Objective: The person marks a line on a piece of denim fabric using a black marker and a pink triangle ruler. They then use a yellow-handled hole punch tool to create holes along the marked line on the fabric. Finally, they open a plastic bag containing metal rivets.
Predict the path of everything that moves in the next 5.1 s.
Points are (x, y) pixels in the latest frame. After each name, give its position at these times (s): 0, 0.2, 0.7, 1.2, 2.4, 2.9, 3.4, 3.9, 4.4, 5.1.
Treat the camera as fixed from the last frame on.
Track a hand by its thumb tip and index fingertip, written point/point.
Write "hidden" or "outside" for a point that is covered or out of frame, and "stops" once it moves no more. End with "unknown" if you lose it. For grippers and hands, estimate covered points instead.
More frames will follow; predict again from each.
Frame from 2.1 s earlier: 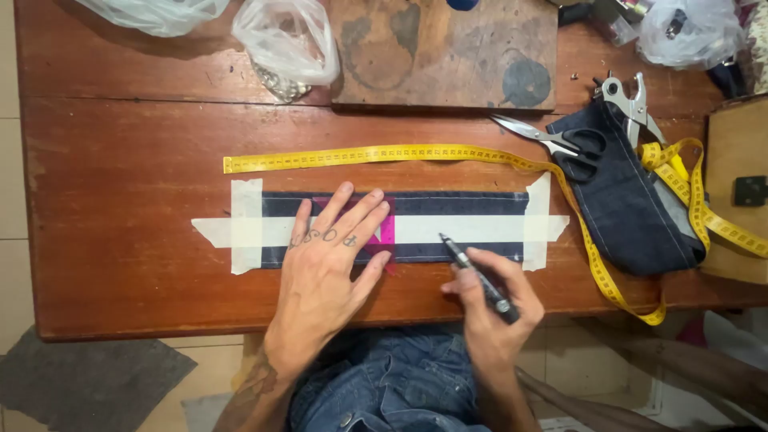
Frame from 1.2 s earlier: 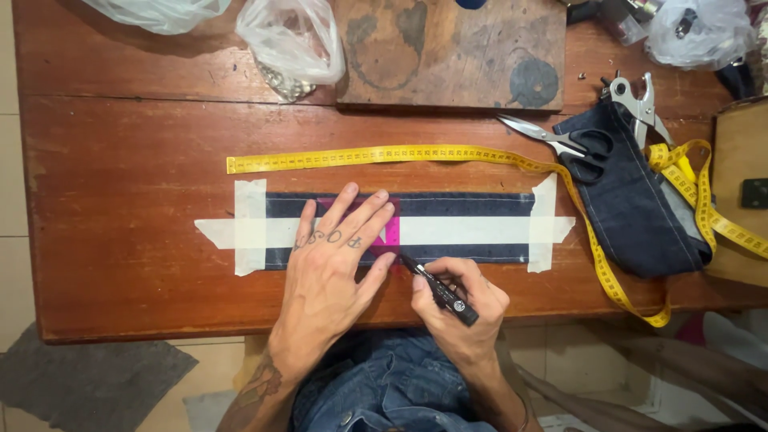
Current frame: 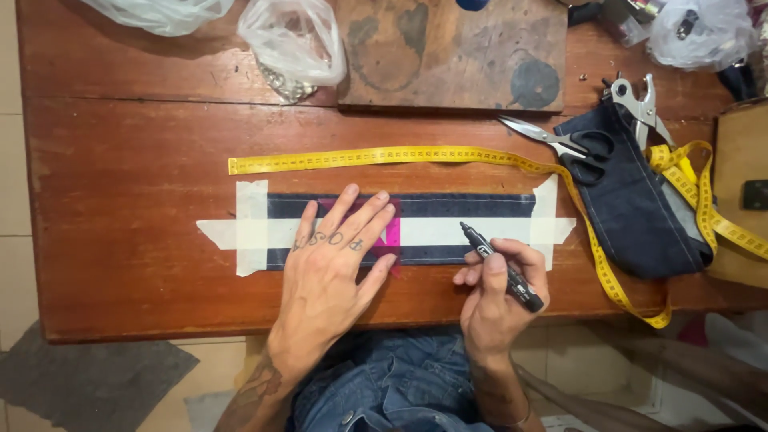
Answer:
black marker: (502, 268) (500, 266) (497, 263) (495, 263) (491, 261) (489, 260) (448, 281) (422, 288) (430, 287) (494, 265)
pink triangle ruler: (372, 227) (361, 226) (354, 227) (351, 228) (351, 228) (350, 227) (350, 228) (348, 227) (349, 227) (327, 228)
left hand: (391, 254)/(395, 207) (379, 256)/(383, 207) (372, 256)/(375, 208) (368, 258)/(372, 207) (369, 256)/(372, 207) (368, 256)/(372, 207) (369, 255)/(372, 207) (368, 254)/(371, 206) (368, 253)/(371, 205) (347, 257)/(348, 205)
right hand: (494, 254)/(496, 245) (493, 253)/(493, 244) (491, 250)/(489, 242) (486, 249)/(486, 239) (480, 247)/(481, 239) (478, 247)/(478, 238) (425, 272)/(438, 256) (402, 278)/(409, 269) (407, 274)/(414, 265) (496, 256)/(488, 246)

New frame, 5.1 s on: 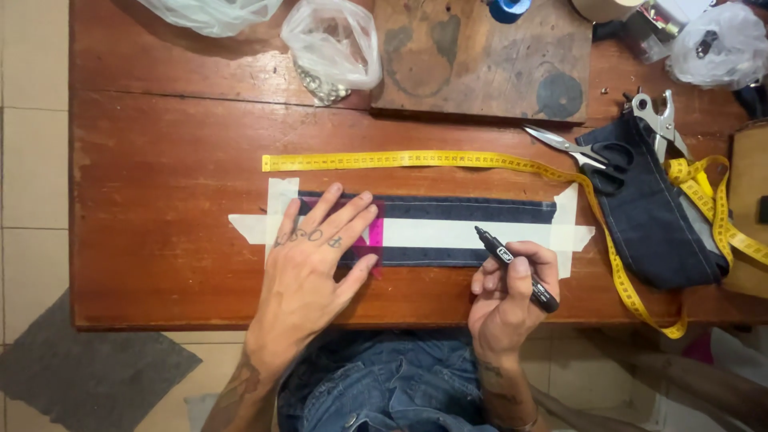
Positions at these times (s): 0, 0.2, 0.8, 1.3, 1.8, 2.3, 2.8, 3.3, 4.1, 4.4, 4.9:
black marker: (517, 269) (516, 268) (511, 266) (465, 283) (422, 290) (419, 287) (499, 268) (492, 272) (493, 270) (491, 271) (487, 269)
pink triangle ruler: (355, 227) (353, 226) (350, 226) (350, 226) (351, 223) (352, 223) (352, 224) (345, 223) (324, 223) stops
left hand: (374, 256)/(377, 205) (370, 254)/(375, 208) (369, 254)/(374, 208) (370, 252)/(374, 207) (370, 251)/(374, 205) (371, 251)/(376, 204) (370, 252)/(375, 205) (363, 254)/(367, 206) (342, 255)/(347, 207) stops
right hand: (520, 259)/(511, 250) (518, 258)/(509, 250) (511, 255)/(504, 248) (450, 278)/(458, 259) (404, 279)/(411, 269) (400, 275)/(409, 268) (501, 262)/(496, 254) (492, 263)/(487, 255) (494, 263)/(489, 256) (491, 263)/(486, 254) (485, 261)/(479, 252)

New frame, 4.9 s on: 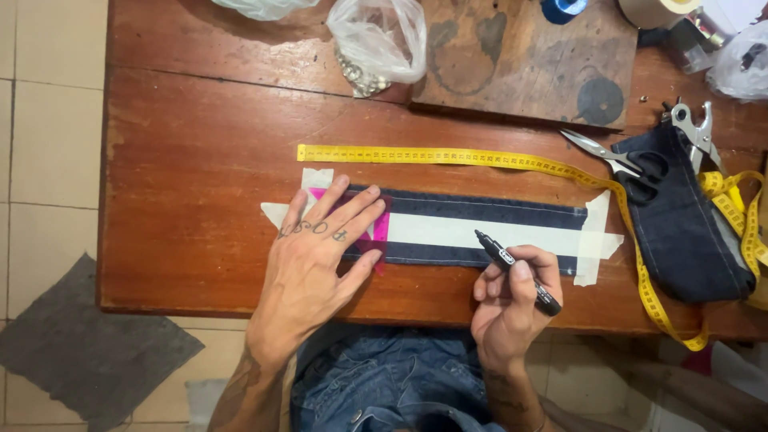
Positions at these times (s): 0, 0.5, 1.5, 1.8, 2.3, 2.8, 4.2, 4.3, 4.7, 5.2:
black marker: (518, 272) (513, 272) (510, 271) (462, 274) (432, 276) (497, 259) (481, 242) (480, 241) (477, 242) (427, 276)
pink triangle ruler: (360, 220) (360, 219) (360, 219) (361, 219) (361, 217) (359, 220) (336, 217) stops
left hand: (377, 249)/(386, 203) (378, 248)/(385, 202) (378, 249)/(384, 201) (379, 249)/(386, 203) (380, 246)/(385, 199) (378, 249)/(384, 201) (353, 247)/(361, 199) stops
right hand: (518, 264)/(511, 255) (513, 262)/(507, 253) (511, 261)/(505, 252) (446, 263)/(452, 253) (411, 267)/(417, 259) (496, 245)/(489, 237) (464, 233)/(471, 212) (463, 232)/(470, 211) (460, 233)/(468, 211) (402, 266)/(420, 251)

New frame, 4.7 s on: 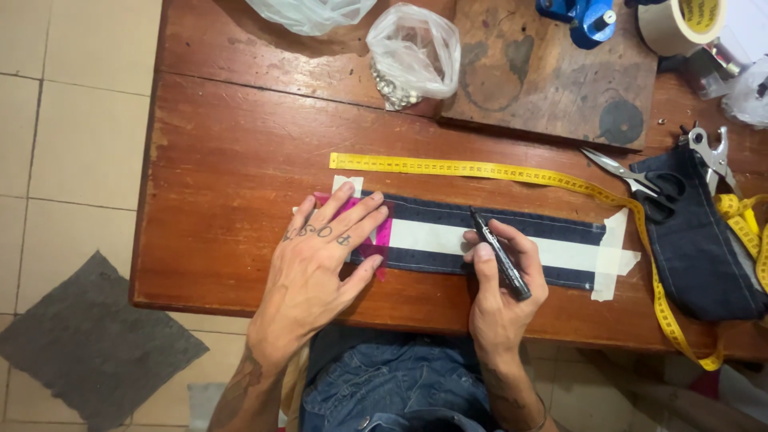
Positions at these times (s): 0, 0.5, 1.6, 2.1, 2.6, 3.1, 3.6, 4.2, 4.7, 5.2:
black marker: (499, 254) (451, 286) (424, 291) (554, 284) (459, 298) (495, 304) (430, 290) (526, 308) (562, 290) (478, 300)
right hand: (483, 246)/(491, 224) (426, 276)/(444, 261) (400, 279)/(413, 273) (569, 286)/(563, 266) (434, 282)/(447, 273) (469, 287)/(482, 279) (406, 281)/(419, 269) (516, 288)/(525, 285) (555, 281)/(570, 275) (455, 287)/(467, 276)

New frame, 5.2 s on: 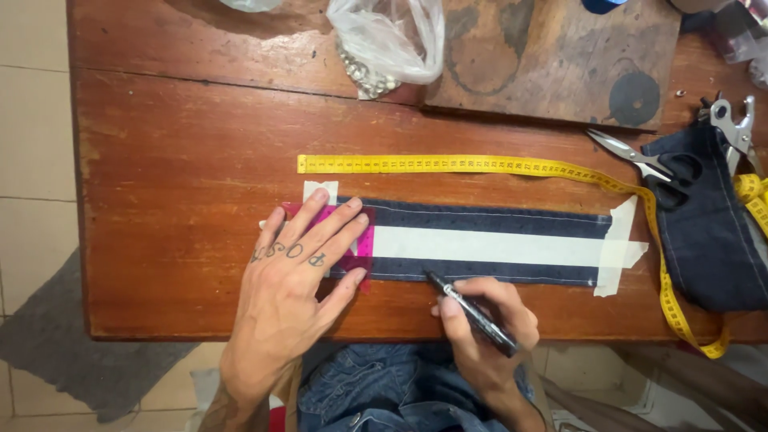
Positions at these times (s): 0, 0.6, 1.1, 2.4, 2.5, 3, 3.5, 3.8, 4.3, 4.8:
black marker: (472, 313) (483, 299) (484, 297) (395, 305) (393, 303) (390, 303) (441, 295) (471, 282) (526, 301) (521, 334)
pink triangle ruler: (342, 235) (325, 236) (315, 234) (315, 232) (315, 232) (315, 232) (310, 232) (297, 230) (264, 240) (259, 244)
left hand: (362, 268)/(368, 217) (346, 270)/(351, 217) (334, 271)/(338, 215) (333, 266)/(338, 215) (332, 266)/(337, 215) (332, 266)/(338, 213) (328, 265)/(331, 213) (315, 269)/(315, 208) (288, 274)/(283, 219) (281, 276)/(274, 236)
right hand: (446, 299)/(459, 286) (461, 284)/(473, 275) (460, 282)/(472, 274) (372, 299)/(381, 284) (368, 298)/(379, 283) (363, 297)/(371, 281) (419, 266)/(413, 265) (465, 268)/(461, 255) (529, 307)/(537, 277) (485, 323)/(493, 317)

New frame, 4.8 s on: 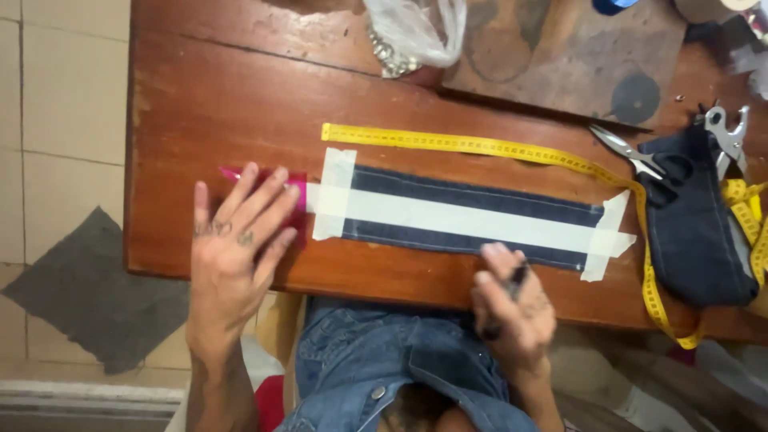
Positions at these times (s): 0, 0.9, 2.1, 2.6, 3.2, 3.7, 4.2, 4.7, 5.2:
black marker: (505, 298) (601, 297) (667, 341) (749, 333) (666, 300) (692, 355) (693, 195) (760, 210) (719, 39)
left hand: (294, 228)/(292, 188) (332, 238)/(342, 229) (353, 240)/(364, 232) (501, 216)/(529, 204) (198, 266)/(193, 258) (398, 271)/(410, 251) (347, 304)/(350, 288) (368, 275)/(373, 268) (319, 306)/(325, 300)
right hand: (474, 288)/(481, 280) (571, 298)/(577, 277) (670, 351)/(678, 306) (739, 330)/(760, 331) (692, 327)/(661, 295) (680, 353)/(703, 359) (670, 195)/(702, 175) (746, 209)/(763, 209) (696, 45)/(719, 18)

